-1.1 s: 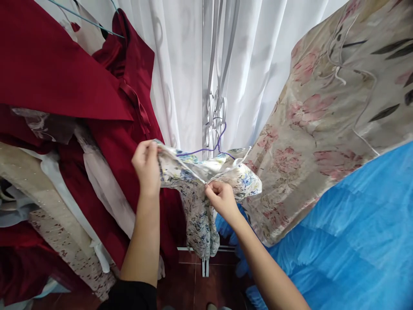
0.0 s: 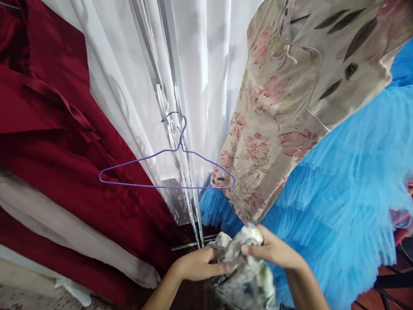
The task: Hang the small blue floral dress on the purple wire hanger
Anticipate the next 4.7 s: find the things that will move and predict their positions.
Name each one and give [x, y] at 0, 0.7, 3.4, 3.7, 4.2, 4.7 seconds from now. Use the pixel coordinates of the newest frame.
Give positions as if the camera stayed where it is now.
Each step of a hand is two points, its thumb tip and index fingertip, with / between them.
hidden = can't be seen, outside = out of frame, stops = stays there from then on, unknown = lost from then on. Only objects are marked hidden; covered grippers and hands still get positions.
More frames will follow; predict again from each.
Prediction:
small blue floral dress: [244, 271] [182, 230] [175, 219] [179, 216] [182, 215] [187, 212]
purple wire hanger: [176, 162] [177, 159] [157, 161] stops
left hand: [229, 265]/[230, 268] [125, 216]/[130, 214] [151, 245]/[164, 232] [172, 251]/[170, 245] [171, 244]/[169, 240] [199, 243]/[199, 246]
right hand: [243, 248]/[243, 246] [211, 169]/[202, 159] [211, 239]/[212, 241] [186, 229]/[191, 241] [191, 241]/[193, 254] [198, 246]/[201, 261]

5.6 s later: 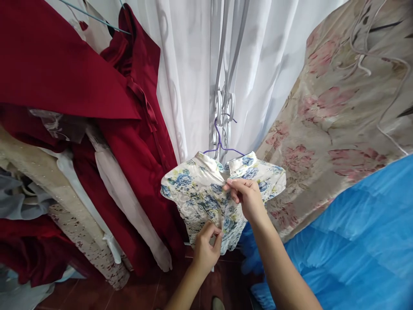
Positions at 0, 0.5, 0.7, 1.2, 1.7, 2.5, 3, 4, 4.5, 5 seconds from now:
small blue floral dress: [216, 200] [210, 198] [212, 199] [218, 203] [227, 222] [264, 266] [280, 250] [215, 220] [215, 201] [208, 203]
purple wire hanger: [220, 149] [220, 149] [220, 149] [220, 149] [220, 149] [220, 149] [220, 149] [206, 157] [214, 151] [213, 148]
left hand: [221, 233]/[220, 239] [215, 238]/[213, 241] [213, 206]/[215, 200] [177, 154]/[180, 156] [193, 195]/[193, 198] [238, 260]/[244, 263] [249, 268]/[246, 264] [172, 214]/[178, 213] [155, 161]/[160, 152] [176, 148]/[177, 151]
right hand: [228, 179]/[224, 190] [226, 163]/[221, 174] [229, 166]/[223, 177] [226, 186]/[227, 200] [253, 205]/[250, 216] [273, 236]/[276, 230] [287, 205]/[290, 207] [251, 169]/[242, 161] [253, 167]/[243, 160] [272, 173]/[266, 177]

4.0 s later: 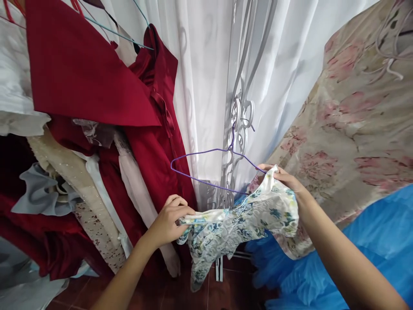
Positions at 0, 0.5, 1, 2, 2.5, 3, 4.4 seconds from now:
small blue floral dress: [232, 226] [232, 206] [225, 208] [205, 266] [240, 226] [220, 212] [236, 204]
purple wire hanger: [226, 162] [234, 157] [233, 153] [241, 205] [279, 155] [243, 161] [253, 159]
left hand: [189, 217]/[195, 216] [172, 165]/[177, 156] [194, 153]/[194, 156] [260, 192]/[261, 200] unknown
right hand: [270, 175]/[258, 167] [272, 173]/[261, 165] [292, 180]/[285, 184] [272, 224]/[267, 235] [312, 187]/[302, 187] [297, 199]/[291, 197] [250, 226]/[252, 241]

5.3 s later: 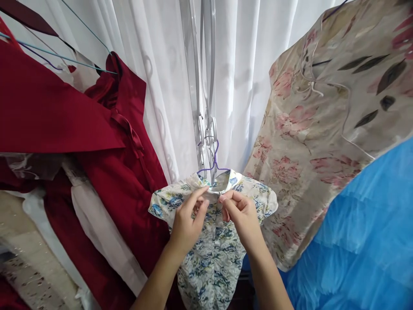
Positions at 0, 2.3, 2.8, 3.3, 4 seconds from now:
small blue floral dress: [212, 232] [239, 263] [274, 269] [270, 255] [220, 229]
left hand: [206, 205]/[209, 195] [229, 235]/[229, 240] [267, 271]/[268, 262] unknown

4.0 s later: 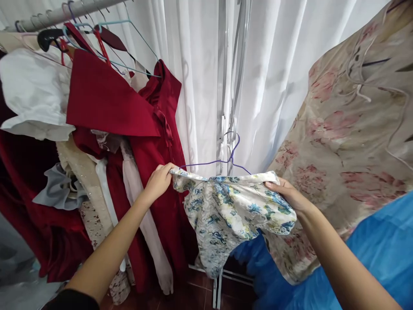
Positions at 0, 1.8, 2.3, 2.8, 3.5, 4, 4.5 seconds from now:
small blue floral dress: [226, 214] hidden hidden [209, 226] [214, 227] [211, 225] [225, 223]

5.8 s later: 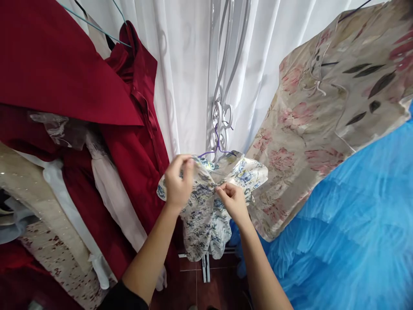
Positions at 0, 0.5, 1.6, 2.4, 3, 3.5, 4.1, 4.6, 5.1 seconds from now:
small blue floral dress: [210, 202] [218, 221] [275, 240] [232, 206] [227, 199] [224, 201] [234, 215] [198, 253] [237, 216]
purple wire hanger: [217, 152] [217, 152] [217, 152] [218, 153] [212, 152] [214, 150] [193, 155] [202, 183] [239, 146]
left hand: [190, 161]/[193, 160] [181, 198]/[182, 198] [246, 263]/[239, 269] [176, 189]/[177, 186] [168, 171]/[170, 161] [177, 153]/[187, 151] [190, 151]/[189, 153] [231, 162]/[237, 178] [186, 198]/[201, 193]
right hand: [216, 187]/[219, 195] [220, 217]/[222, 225] [301, 193]/[298, 192] [259, 165]/[244, 158] [253, 165]/[240, 159] [246, 163]/[235, 159] [232, 163]/[221, 158] [240, 189]/[237, 193] [278, 168]/[272, 174]

